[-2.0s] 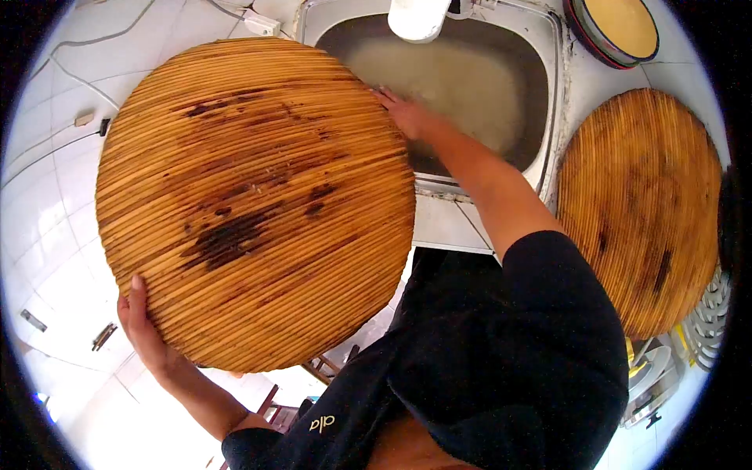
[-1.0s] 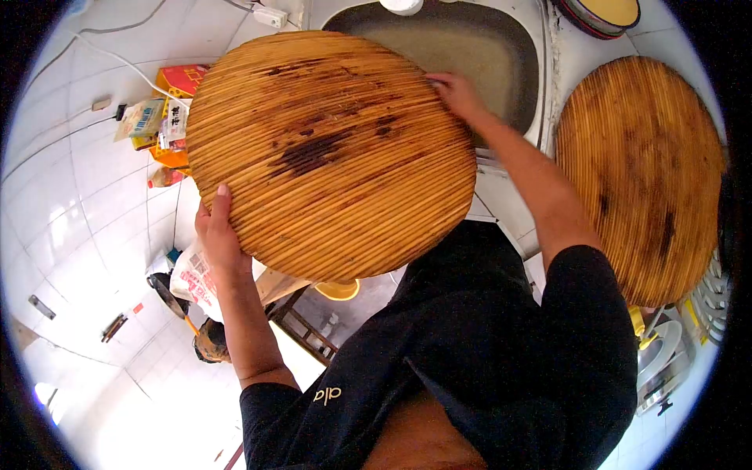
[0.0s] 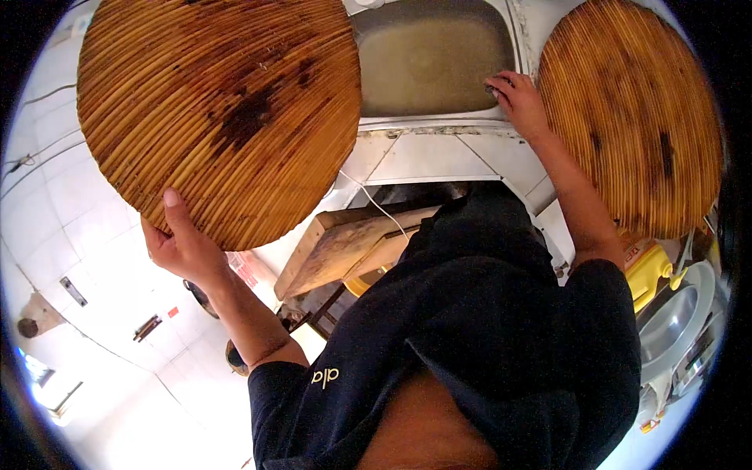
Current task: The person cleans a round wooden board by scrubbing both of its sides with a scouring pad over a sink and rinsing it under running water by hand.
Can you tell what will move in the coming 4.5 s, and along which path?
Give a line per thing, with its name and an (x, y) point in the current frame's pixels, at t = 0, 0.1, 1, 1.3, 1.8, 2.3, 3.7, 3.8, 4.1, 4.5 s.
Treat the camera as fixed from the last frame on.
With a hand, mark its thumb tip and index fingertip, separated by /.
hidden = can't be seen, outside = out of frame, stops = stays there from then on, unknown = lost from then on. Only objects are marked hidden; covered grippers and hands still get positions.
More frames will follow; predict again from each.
round slatted wooden board: (220, 103) (217, 103) (223, 102) (218, 103) (214, 98) (208, 115) (339, 120) (347, 107) (372, 74) (378, 112)
steel wool scouring pad: (495, 89) (494, 92) (506, 102) (506, 105) (513, 118) (525, 124) hidden hidden hidden hidden
left hand: (162, 191)/(159, 183) (162, 195)/(159, 186) (191, 199)/(183, 188) (187, 202)/(179, 190) (180, 198)/(173, 189) (180, 208)/(173, 198) (392, 227)/(384, 207) (394, 223)/(380, 190) (340, 199)/(309, 174) (304, 184)/(318, 166)
right hand: (499, 93)/(492, 79) (498, 97)/(490, 82) (511, 117)/(501, 98) (513, 117)/(501, 96) (510, 133)/(504, 110) (476, 123)/(471, 103) (445, 153)/(440, 80) (467, 162)/(464, 82) (541, 165)/(532, 89) (550, 136)/(537, 90)

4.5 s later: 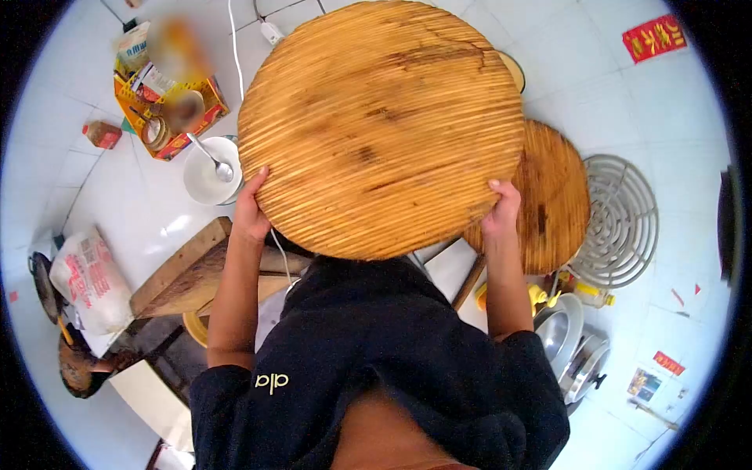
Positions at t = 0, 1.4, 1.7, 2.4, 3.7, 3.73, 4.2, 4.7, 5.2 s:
round slatted wooden board: (381, 130) (297, 126) (317, 119) (322, 108) (316, 107) (316, 107) (306, 101) (308, 107) (330, 126)
steel wool scouring pad: hidden (411, 133) (403, 109) (287, 77) (344, 86) (347, 85) (375, 110) (242, 78) (370, 129)
left hand: (262, 167)/(276, 158) (200, 164)/(198, 150) (242, 133)/(233, 127) (257, 106)/(247, 103) (254, 100)/(251, 100) (254, 101)/(251, 101) (231, 85)/(240, 89) (230, 96)/(237, 94) (232, 119)/(244, 119)
right hand: (493, 181)/(484, 157) (418, 129)/(424, 120) (405, 123)/(408, 100) (305, 97)/(297, 69) (356, 80)/(356, 81) (359, 82)/(360, 83) (379, 100)/(378, 95) (259, 93)/(249, 73) (383, 115)/(373, 101)

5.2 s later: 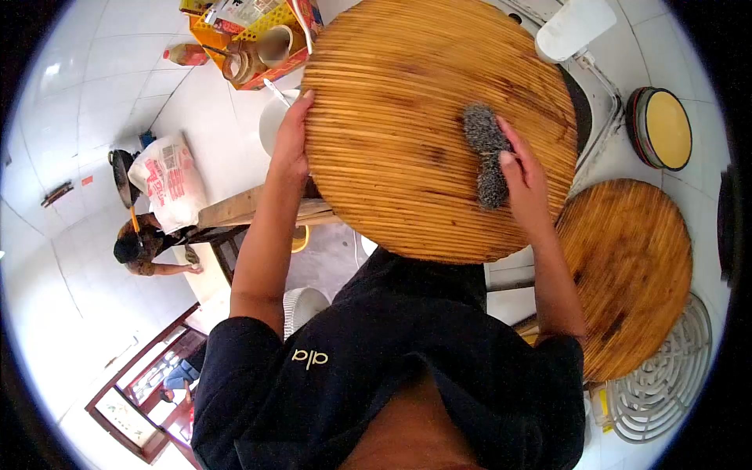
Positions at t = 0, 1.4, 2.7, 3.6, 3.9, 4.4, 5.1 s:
round slatted wooden board: (439, 127) (508, 172) (518, 165) (519, 164) (519, 164) (518, 164) (512, 165)
steel wool scouring pad: (486, 153) (511, 183) (521, 89) hidden hidden (486, 78) (474, 84)
left hand: (312, 93)/(331, 90) (512, 203)/(524, 172) (514, 88)/(520, 79) (518, 74)/(513, 72) (521, 75)/(518, 69) (499, 57)/(494, 46) (482, 59)/(483, 54)
right hand: (505, 152)/(501, 122) (552, 234)/(586, 226) (510, 174)/(528, 153) (511, 175)/(529, 153) unknown

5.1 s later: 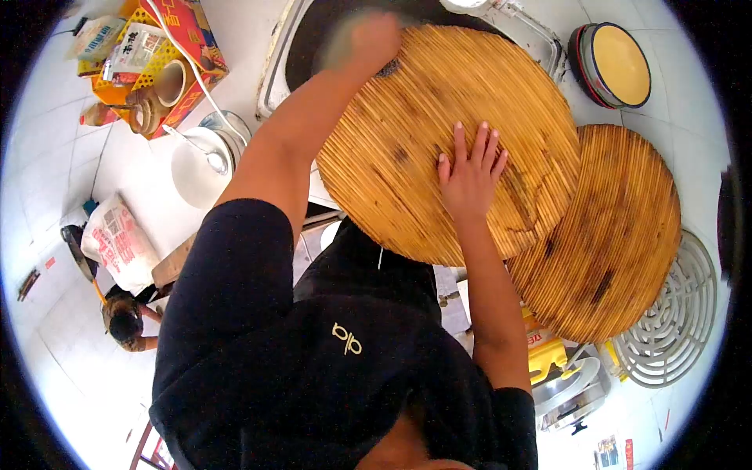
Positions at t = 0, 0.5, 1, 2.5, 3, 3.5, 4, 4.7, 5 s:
round slatted wooden board: (448, 145) (449, 143) hidden (448, 151) (446, 150) (435, 147) stops
steel wool scouring pad: (387, 65) (407, 123) (374, 131) (352, 61) (330, 87) (391, 35) (424, 69) (418, 42) (419, 6)
left hand: (390, 35)/(391, 29) (428, 84)/(428, 76) (390, 90)/(388, 81) (346, 31)/(341, 32) (335, 53)/(332, 50) (407, 1)/outside (409, 80)/(426, 62) (410, 51)/(410, 39) (415, 17)/(410, 5)

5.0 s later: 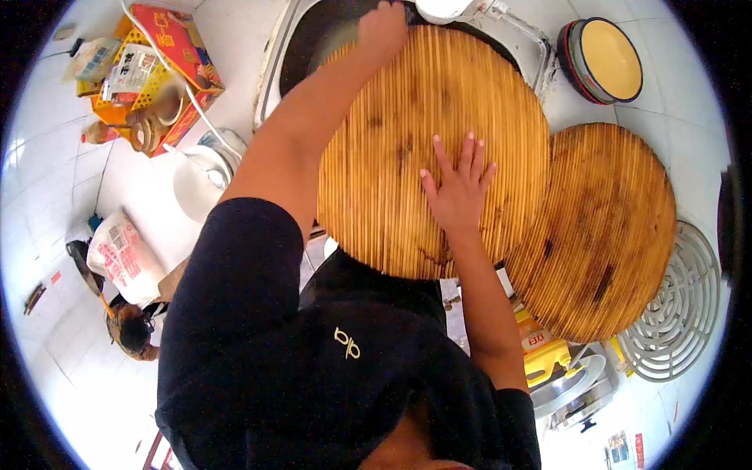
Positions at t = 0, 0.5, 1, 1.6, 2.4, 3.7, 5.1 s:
steel wool scouring pad: (405, 15) (385, 37) (383, 81) (372, 66) (358, 89) (367, 99) (450, 41)
left hand: (402, 27)/(397, 15) (380, 48)/(375, 44) (377, 87)/(373, 79) (365, 72)/(359, 72) (359, 95)/(350, 84) (363, 107)/(355, 96) (438, 46)/(439, 34)
right hand: (429, 171)/(441, 139) (427, 172)/(439, 139) (423, 169)/(434, 137) (398, 178)/(403, 143) stops

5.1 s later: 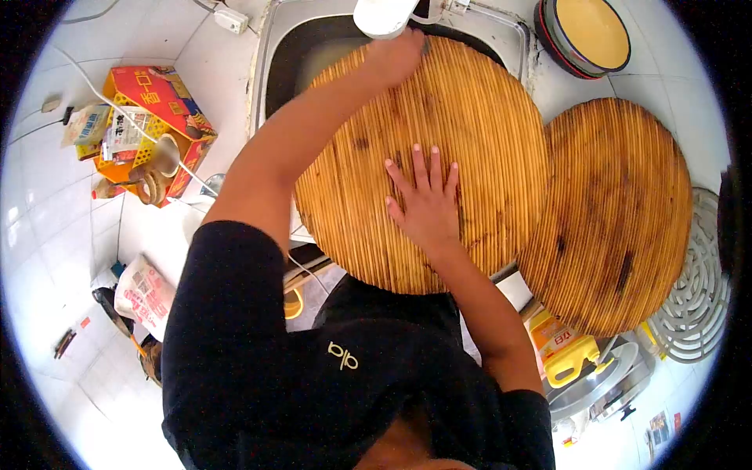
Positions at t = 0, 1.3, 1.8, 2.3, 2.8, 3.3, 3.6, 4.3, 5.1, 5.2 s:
round slatted wooden board: (421, 164) (438, 164) (446, 166) (443, 166) (434, 165) (433, 161) (431, 166) (424, 194) (506, 215) (505, 216)
steel wool scouring pad: (423, 46) (468, 50) (486, 96) (490, 73) (501, 60) (482, 54) (357, 79) (317, 96) (368, 79) (421, 118)
left hand: (412, 54)/(411, 42) (454, 51)/(461, 43) (474, 82)/(481, 75) (480, 74)/(483, 67) (485, 68)/(488, 58) (491, 46)/(480, 29) (368, 66)/(356, 49) (324, 96)/(308, 77) (371, 90)/(369, 67) (423, 136)/(426, 98)
right hand: (391, 197)/(393, 160) (396, 198)/(399, 160) (396, 198)/(400, 162) (392, 198)/(395, 163) (391, 199)/(394, 162) (392, 196)/(395, 159) (391, 197)/(396, 159) (482, 288)/(495, 267) (612, 321)/(621, 294) (614, 317)/(624, 291)

